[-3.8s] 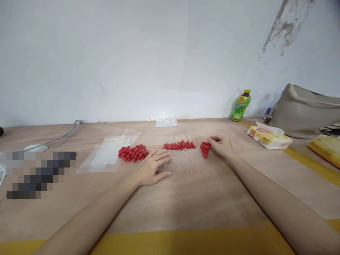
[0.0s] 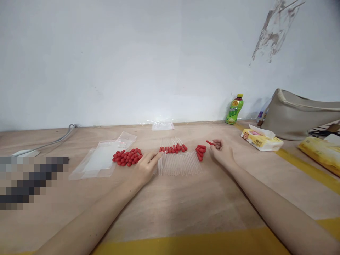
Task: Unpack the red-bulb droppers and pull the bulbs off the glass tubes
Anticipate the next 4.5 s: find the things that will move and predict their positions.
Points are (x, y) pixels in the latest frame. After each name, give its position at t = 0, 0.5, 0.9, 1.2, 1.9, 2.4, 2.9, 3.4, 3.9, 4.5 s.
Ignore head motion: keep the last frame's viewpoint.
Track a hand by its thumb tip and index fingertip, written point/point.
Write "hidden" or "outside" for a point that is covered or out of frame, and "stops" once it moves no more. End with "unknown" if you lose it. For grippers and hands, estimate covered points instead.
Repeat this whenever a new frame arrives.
red rubber bulb: (210, 143) (201, 146) stops
glass dropper tube: (164, 152) (169, 158) hidden hidden hidden hidden hidden hidden hidden hidden
red rubber bulb: (185, 147) (185, 147) (185, 147) (185, 147) (186, 139) (183, 168) (181, 175) (184, 176) (187, 174) (207, 133)
glass dropper tube: hidden hidden (181, 140) (181, 140) (180, 132) (177, 169) (176, 173) (177, 175) (179, 174) (166, 149)
left hand: (155, 160)/(164, 153) (161, 164)/(172, 156) (169, 173)/(171, 157) (168, 176)/(171, 162) (164, 173)/(166, 162) (170, 172)/(176, 166) (174, 175)/(175, 173) (172, 177)/(174, 176) (169, 176)/(173, 175) (160, 159)/(167, 154)
right hand: (212, 145)/(212, 141) (202, 146)/(203, 146) (208, 142)/(208, 145) (190, 144)/(190, 147) (187, 139)/(188, 142) (186, 170)/(182, 169) (181, 174)/(179, 172) (185, 175)/(180, 173) (196, 173)/(186, 172) (207, 135)/(206, 134)

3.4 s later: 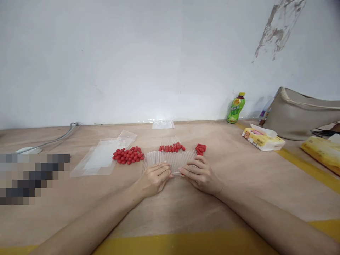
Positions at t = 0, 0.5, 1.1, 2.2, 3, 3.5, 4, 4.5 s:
red rubber bulb: (182, 175) (185, 173) (207, 132) (202, 144) stops
glass dropper tube: (175, 174) (177, 173) (165, 148) hidden hidden hidden hidden hidden
red rubber bulb: (183, 148) (183, 148) (183, 148) (183, 148) (182, 144) (185, 166) (179, 175) (182, 175)
glass dropper tube: hidden hidden (178, 141) (178, 141) (177, 139) (176, 166) (175, 173) (176, 174)
left hand: (171, 176)/(173, 174) (168, 175)/(172, 173) (159, 158)/(167, 153) (171, 175)/(171, 160) (169, 170)/(170, 156) (170, 169)/(177, 162) (174, 175)/(177, 174) (172, 176)/(175, 176)
right hand: (184, 173)/(179, 172) (195, 172)/(185, 171) (207, 134)/(206, 133) (205, 137)/(204, 139) (184, 143)/(187, 148) (192, 167)/(190, 168) (181, 174)/(179, 171) (184, 174)/(179, 172)

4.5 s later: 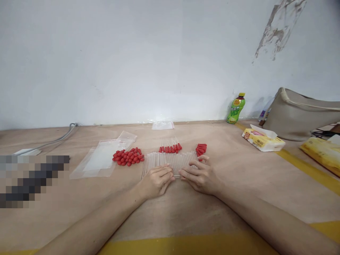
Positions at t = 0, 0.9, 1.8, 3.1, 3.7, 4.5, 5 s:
red rubber bulb: (182, 177) (218, 143) (209, 150) stops
glass dropper tube: (176, 176) (169, 147) (169, 164) hidden hidden hidden hidden
red rubber bulb: (177, 148) (177, 148) (177, 148) (176, 147) (181, 166) (181, 175) (198, 158)
glass dropper tube: hidden hidden (175, 141) (174, 141) (173, 165) (175, 174) (168, 161)
left hand: (172, 178)/(175, 178) (158, 156)/(165, 149) (173, 175)/(172, 162) (169, 173)/(172, 167) (168, 166)/(173, 159) (173, 176)/(175, 176) (165, 165)/(167, 164)
right hand: (184, 176)/(180, 174) (211, 141)/(216, 138) (211, 147)/(211, 150) (175, 147)/(177, 150) (190, 166)/(187, 166) (183, 172)/(179, 170) (199, 158)/(196, 156)

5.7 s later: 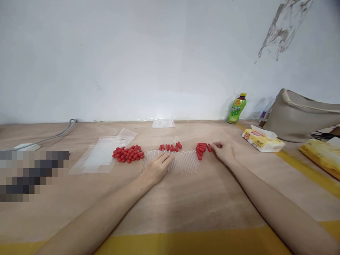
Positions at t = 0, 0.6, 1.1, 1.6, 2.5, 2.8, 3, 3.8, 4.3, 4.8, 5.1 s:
red rubber bulb: (180, 145) (180, 145) (180, 145) (179, 146) (182, 168) (183, 174) (185, 172) (217, 142) (212, 143) (214, 146) (217, 144)
glass dropper tube: hidden hidden (177, 139) (176, 140) (177, 169) (177, 174) (179, 173) (167, 147) (172, 157) hidden hidden
left hand: (169, 161)/(174, 160) (177, 176)/(176, 157) (176, 176)/(177, 161) (172, 170)/(174, 158) (175, 173)/(176, 170) (174, 177)/(176, 176) (173, 176)/(176, 175) (162, 153)/(165, 151) (170, 161)/(171, 161) (176, 176)/(174, 157) (177, 175)/(174, 158)
right hand: (211, 144)/(212, 146) (214, 140)/(211, 144) (213, 139)/(212, 141) (179, 146)/(180, 147) (183, 170)/(180, 167) (184, 173)/(181, 171) (187, 171)/(183, 170) (217, 145)/(217, 141) (213, 143)/(214, 145) (216, 141)/(216, 141) (208, 141)/(208, 139)

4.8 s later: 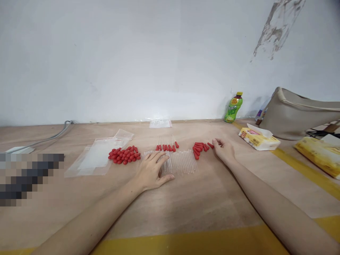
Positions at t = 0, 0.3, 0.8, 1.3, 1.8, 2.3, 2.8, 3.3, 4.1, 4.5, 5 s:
red rubber bulb: (177, 145) (177, 145) (176, 144) (182, 160) (180, 172) (182, 173) (180, 174) (184, 169) (213, 138) (209, 143) (210, 144)
glass dropper tube: (174, 138) (174, 138) (173, 138) (172, 161) (174, 170) (175, 173) (173, 173) (175, 170) (162, 150) (169, 157) hidden
left hand: (173, 177)/(170, 157) (173, 176)/(171, 159) (171, 172)/(170, 157) (164, 164)/(170, 156) (171, 173)/(173, 171) (170, 176)/(172, 175) (169, 176)/(171, 175) (168, 174)/(172, 173) (157, 158)/(165, 152) (165, 163)/(171, 156) (168, 170)/(172, 160)
right hand: (213, 140)/(213, 140) (205, 141)/(205, 139) (177, 143)/(180, 145) (188, 161)/(189, 164) (181, 170)/(178, 168) (185, 173)/(181, 171) (181, 173)/(179, 171) (187, 169)/(183, 169) (214, 140)/(215, 139) (208, 143)/(209, 144) (213, 142)/(212, 143)

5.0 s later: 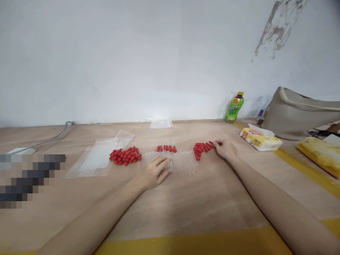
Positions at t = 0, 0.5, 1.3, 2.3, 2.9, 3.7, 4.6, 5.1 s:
red rubber bulb: (175, 149) (175, 149) (174, 149) (177, 175) (181, 174) (220, 141) (206, 144) (207, 145)
glass dropper tube: (173, 141) (173, 141) (173, 142) (173, 173) (175, 174) (167, 151) (174, 155) hidden
left hand: (170, 170)/(173, 160) (168, 169)/(172, 161) (163, 163)/(161, 161) (173, 174)/(174, 171) (172, 175)/(173, 175) (159, 158)/(164, 151) (182, 167)/(178, 169) (172, 175)/(173, 169)
right hand: (214, 143)/(213, 143) (209, 142)/(210, 143) (174, 147)/(178, 148) (178, 173)/(175, 169) (186, 172)/(179, 171) (212, 140)/(216, 135) (207, 145)/(209, 146) (211, 141)/(210, 140)

